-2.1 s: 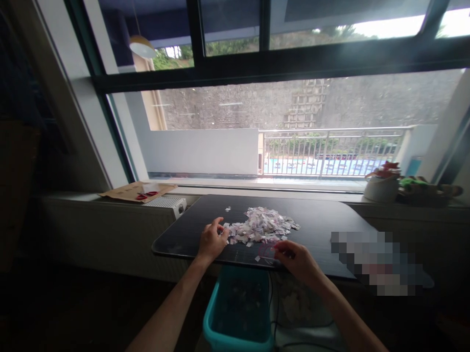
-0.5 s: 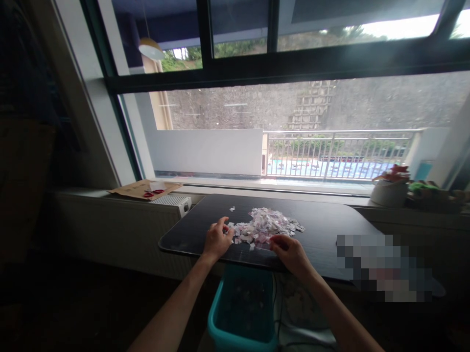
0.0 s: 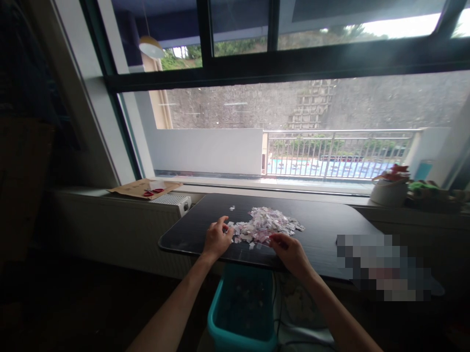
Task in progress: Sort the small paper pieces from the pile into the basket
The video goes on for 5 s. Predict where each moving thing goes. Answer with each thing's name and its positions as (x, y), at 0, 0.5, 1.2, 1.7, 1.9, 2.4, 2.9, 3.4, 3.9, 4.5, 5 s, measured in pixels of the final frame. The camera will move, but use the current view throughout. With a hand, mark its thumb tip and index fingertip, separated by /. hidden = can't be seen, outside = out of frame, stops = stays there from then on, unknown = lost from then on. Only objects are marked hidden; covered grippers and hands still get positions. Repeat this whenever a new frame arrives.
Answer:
pink transparent protractor: (264, 238) (268, 239) (259, 246) (258, 245) (257, 250) (263, 242) (256, 252) (258, 245) (266, 246) (302, 262) (303, 243)
small white paper piece: (252, 245) (252, 245) (252, 254) (253, 255) (246, 261) (246, 262) hidden hidden hidden hidden hidden
small white paper piece: hidden hidden hidden (250, 247) (250, 247) (250, 247) (250, 247) (252, 249) (258, 250) (291, 267) hidden
right hand: (271, 242)/(269, 240) (275, 242)/(272, 241) (268, 247)/(265, 244) (267, 248)/(264, 244) (268, 250)/(263, 247) (272, 250)/(268, 249) (265, 252)/(263, 250) (268, 247)/(264, 248) (275, 247)/(270, 250) (313, 263)/(308, 263) (311, 249)/(308, 249)

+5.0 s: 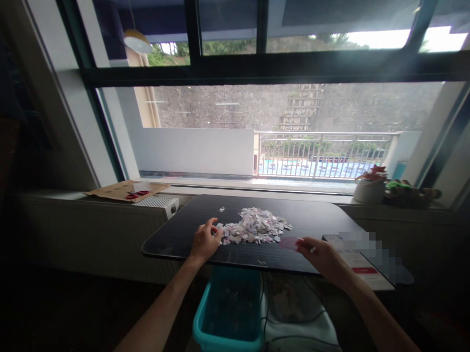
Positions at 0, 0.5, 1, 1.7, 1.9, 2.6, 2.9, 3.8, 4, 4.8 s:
pink transparent protractor: (291, 243) (288, 246) (288, 242) (278, 244) (279, 239) (277, 241) (273, 244) (282, 243) (275, 246) (260, 241)
right hand: (298, 249)/(295, 249) (296, 245)/(294, 247) (296, 246)/(294, 248) (283, 247)/(282, 250) (287, 242)/(286, 244) (283, 243)/(282, 245) (279, 246)/(278, 249) (287, 245)/(285, 247) (282, 246)/(280, 248) (266, 243)/(264, 248)

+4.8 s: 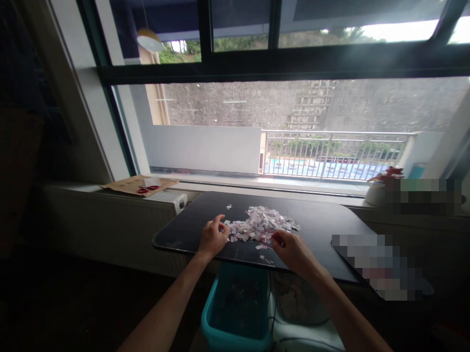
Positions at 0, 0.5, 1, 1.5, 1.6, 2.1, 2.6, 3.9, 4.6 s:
pink transparent protractor: (268, 239) (274, 245) (272, 250) (283, 250) (287, 247) (283, 256) (300, 247) (293, 261) (302, 258)
small white paper piece: (289, 249) (289, 249) (289, 249) (289, 249) (289, 249) (289, 249) (289, 249) (291, 265) (290, 264)
right hand: (273, 241)/(272, 246) (281, 248)/(279, 251) (284, 252)/(281, 256) (291, 251)/(288, 253) (293, 250)/(291, 253) (295, 255)/(293, 259) (307, 248)/(306, 254) (304, 258)/(297, 261) (312, 260)/(311, 266)

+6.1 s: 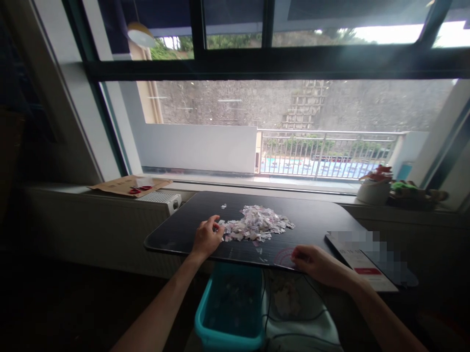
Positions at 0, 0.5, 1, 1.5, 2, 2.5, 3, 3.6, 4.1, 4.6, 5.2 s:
pink transparent protractor: (286, 258) (265, 242) (270, 245) (256, 250) (257, 259) (263, 249) (275, 234) (277, 233) (279, 234) (281, 237) (287, 237)
right hand: (295, 259)/(297, 265) (271, 245)/(273, 251) (276, 248)/(277, 255) (264, 251)/(265, 259) (268, 259)/(269, 268) (271, 250)/(270, 255) (284, 239)/(279, 234) (285, 241)/(278, 235) (287, 241)/(280, 236) (290, 239)/(284, 236) (294, 237)/(290, 235)

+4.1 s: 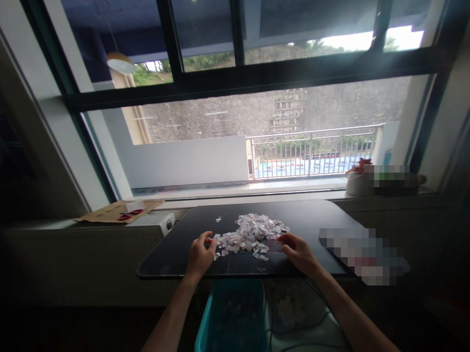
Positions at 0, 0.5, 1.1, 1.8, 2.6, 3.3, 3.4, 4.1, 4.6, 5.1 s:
pink transparent protractor: (275, 241) (277, 244) (284, 242) (283, 243) (281, 249) (266, 254) (267, 250) (257, 262) (279, 249) (285, 254)
right hand: (283, 247)/(277, 243) (286, 245)/(281, 242) (290, 241)/(286, 240) (291, 242)/(287, 241) (290, 246)/(285, 247) (275, 256)/(270, 253) (275, 255)/(270, 252) (268, 264)/(262, 260) (285, 254)/(279, 250) (293, 255)/(288, 252)

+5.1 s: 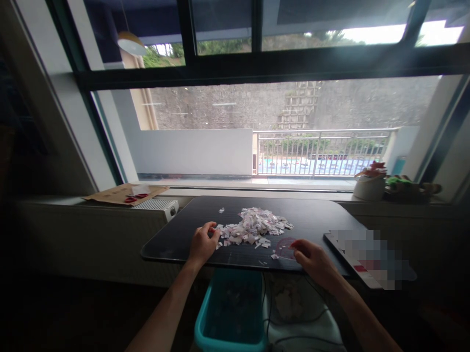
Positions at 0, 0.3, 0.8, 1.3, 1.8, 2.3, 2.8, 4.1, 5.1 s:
pink transparent protractor: (287, 249) (292, 249) (286, 249) (284, 251) (288, 248) (295, 249) (283, 244) (278, 247) (293, 247)
small white paper piece: (275, 256) (279, 256) (278, 256) (275, 257) (275, 257) (284, 257) stops
right hand: (296, 251)/(290, 248) (303, 253)/(298, 250) (298, 252)/(292, 249) (295, 252)/(290, 250) (297, 253)/(292, 250) (304, 251)/(300, 249) (294, 248)/(291, 246) (290, 248)/(286, 246) (303, 249)/(300, 250)

